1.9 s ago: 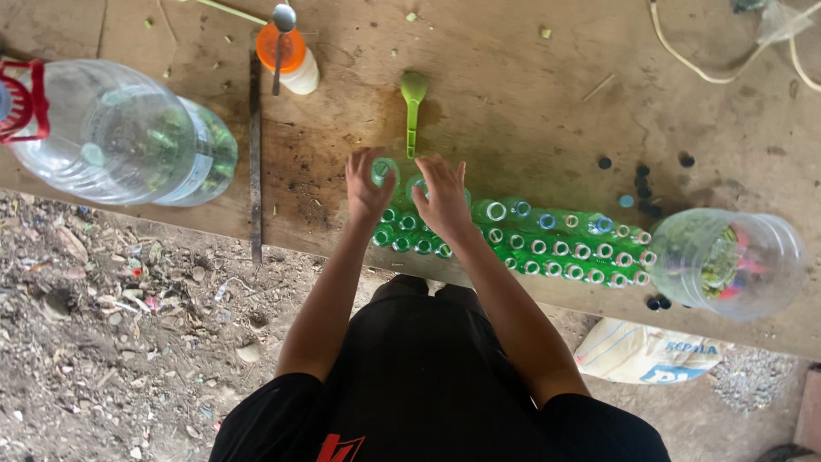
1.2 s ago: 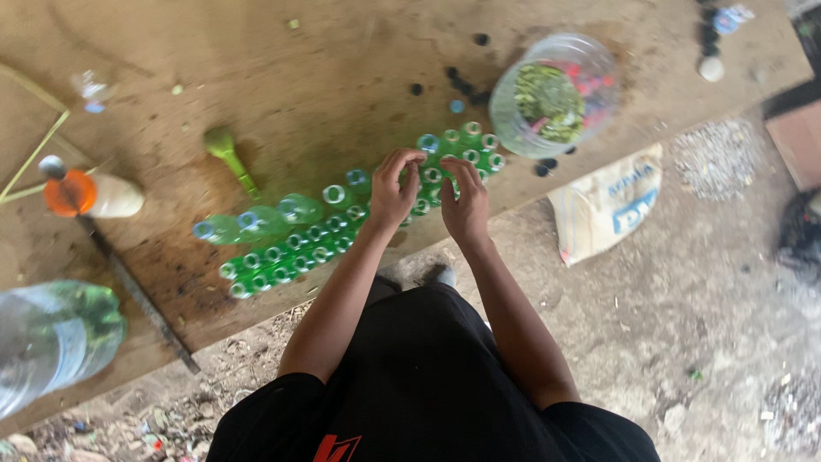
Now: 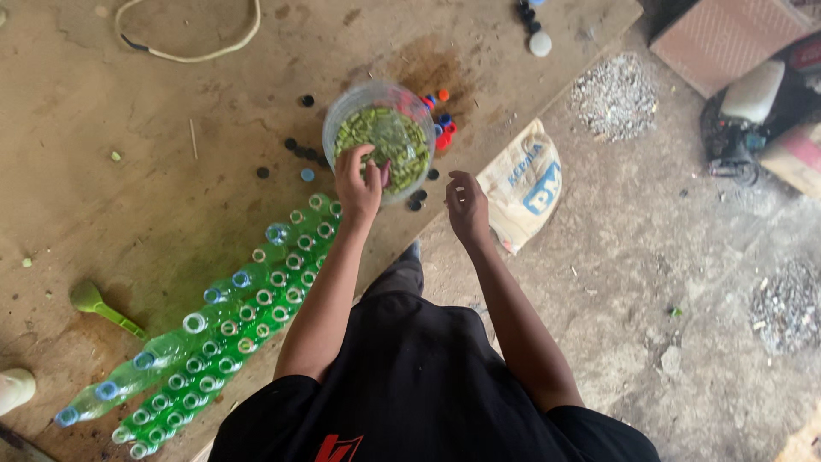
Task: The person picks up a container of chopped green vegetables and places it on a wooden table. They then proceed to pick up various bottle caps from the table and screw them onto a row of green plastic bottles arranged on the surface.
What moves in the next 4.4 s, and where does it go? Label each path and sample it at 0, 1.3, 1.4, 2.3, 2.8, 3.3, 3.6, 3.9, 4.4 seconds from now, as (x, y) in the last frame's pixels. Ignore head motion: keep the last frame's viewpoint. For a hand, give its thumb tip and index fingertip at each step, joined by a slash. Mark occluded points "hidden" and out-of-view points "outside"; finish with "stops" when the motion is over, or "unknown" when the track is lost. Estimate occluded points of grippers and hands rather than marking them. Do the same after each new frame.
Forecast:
clear container of chopped green vegetables: (380, 139) (408, 125) (408, 121) (353, 129) (315, 366) outside outside outside outside
left hand: (370, 162)/(370, 148) (363, 127)/(353, 109) (361, 130)/(352, 110) (309, 199)/(275, 176) (316, 435)/(264, 442) outside outside outside outside
right hand: (450, 188)/(451, 176) (450, 125)/(439, 105) (449, 119)/(434, 96) (413, 84)/(355, 51) (340, 286)/(276, 294) (328, 427)/(281, 454) outside outside outside

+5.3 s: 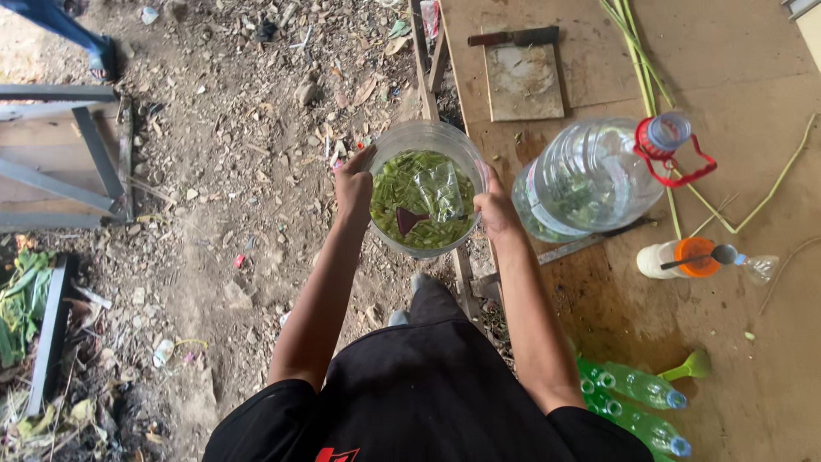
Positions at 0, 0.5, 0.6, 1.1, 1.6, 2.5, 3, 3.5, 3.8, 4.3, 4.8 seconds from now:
clear container of chopped green vegetables: (426, 189) (443, 60) (452, 50) (501, 15) (540, 12) outside outside outside outside outside hidden
left hand: (366, 181)/(370, 145) (394, 46)/(406, 17) (405, 34)/(418, 10) outside outside outside (500, 70)/(502, 78) (469, 150)/(472, 158) (455, 203)/(458, 208) (459, 289)/(461, 296) (465, 388)/(467, 390)
right hand: (477, 205)/(476, 158) (484, 88)/(495, 53) (492, 81)/(503, 49) (520, 58)/(541, 36) (536, 61)/(559, 56) (534, 58)/(529, 67) (496, 88)/(492, 94) (470, 164)/(469, 165) (455, 217)/(457, 216) (455, 309)/(460, 303) (461, 406)/(464, 400)

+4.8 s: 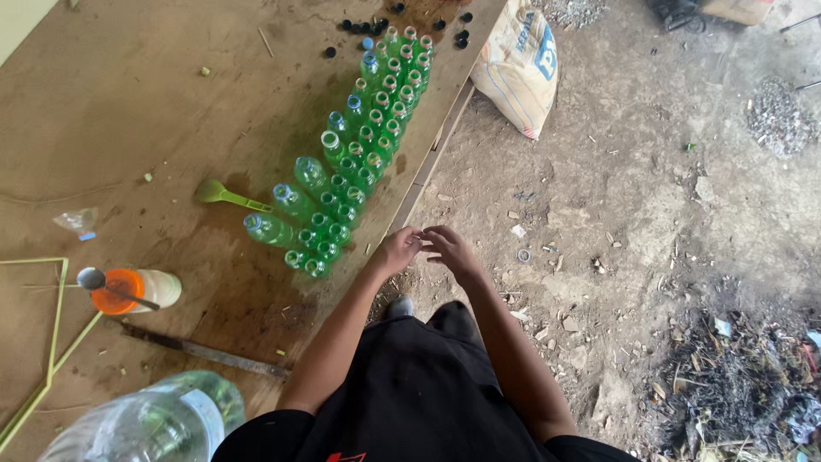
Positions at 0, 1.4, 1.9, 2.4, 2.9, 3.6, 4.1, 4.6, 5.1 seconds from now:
handful of black bottle caps: (462, 37) (462, 37) (462, 37) (462, 37) (489, 25) (460, 20) (443, 18) stops
left hand: (418, 243)/(418, 235) (503, 57)/(496, 52) (497, 23)/(483, 17) (494, 3)/(477, 6) (490, 8)/(473, 19) outside/(448, 7) (450, 1)/(428, 7) outside/(432, 1) outside/(445, 4)
right hand: (432, 234)/(426, 231) (514, 39)/(510, 39) (505, 6)/outside (495, 6)/outside (492, 0)/outside outside outside stops

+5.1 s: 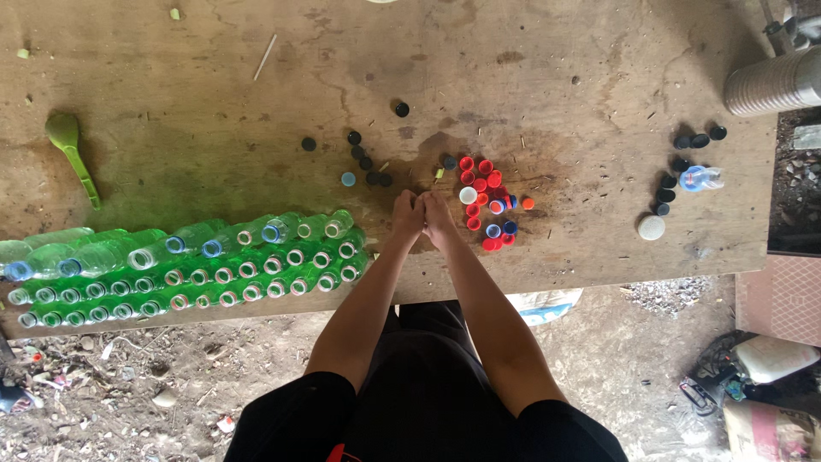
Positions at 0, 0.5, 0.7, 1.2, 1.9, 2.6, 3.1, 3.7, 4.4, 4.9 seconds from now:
handful of black bottle caps: (419, 201) (414, 204) (418, 202) (423, 214) (447, 219) (445, 208) (362, 240) (190, 304) (137, 348) hidden
left hand: (421, 197)/(416, 203) (411, 204)/(407, 201) (415, 206)/(406, 191) (418, 206)/(419, 206) (434, 191)/(428, 174) (432, 194)/(443, 189) (353, 212)/(365, 218) (179, 283)/(191, 282) (98, 348)/(108, 348) (77, 313)/(78, 308)
right hand: (426, 196)/(421, 198) (416, 205)/(423, 204) (422, 209)/(432, 204) (425, 205)/(420, 207) (451, 206)/(454, 204) (462, 201)/(451, 199) (349, 260)/(333, 248) (124, 327)/(117, 325) (91, 351)/(85, 345) (79, 284)/(95, 288)

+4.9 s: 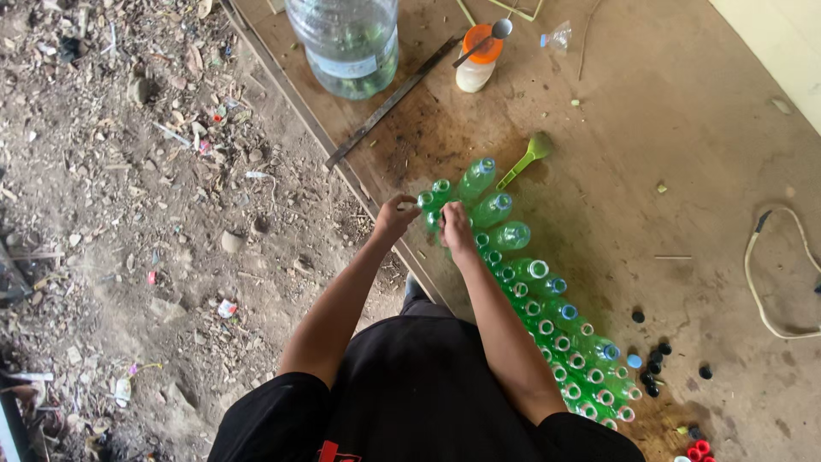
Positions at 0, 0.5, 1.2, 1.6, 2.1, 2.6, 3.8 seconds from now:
black bottle cap: hidden hidden (447, 188) (434, 197) (426, 193) (417, 192) (420, 197)
left hand: (420, 208)/(416, 200) (418, 209)/(426, 182) (422, 210)/(433, 187) stops
right hand: (448, 204)/(443, 212) (431, 182)/(428, 188) (439, 187)/(447, 185) (428, 202)/(442, 192) (424, 203)/(432, 195) (420, 204)/(422, 194) (429, 200)/(434, 203)

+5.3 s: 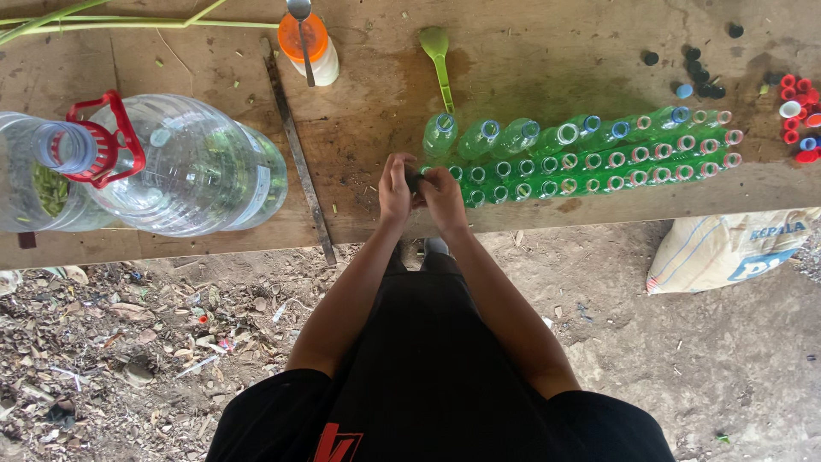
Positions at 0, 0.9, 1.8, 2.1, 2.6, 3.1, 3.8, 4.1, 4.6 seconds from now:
left hand: (397, 161)/(412, 162) (446, 224)/(435, 194) (445, 215)/(427, 189) (443, 214)/(429, 187) (443, 213)/(428, 189) (440, 216)/(432, 213) (438, 210)/(429, 195) stops
right hand: (422, 182)/(422, 179) (456, 192)/(455, 184) (445, 204)/(444, 199) (444, 207)/(440, 193) (439, 202)/(443, 200) (437, 209)/(432, 197) (439, 203)/(440, 196) (438, 205)/(439, 192) (438, 205)/(442, 199)

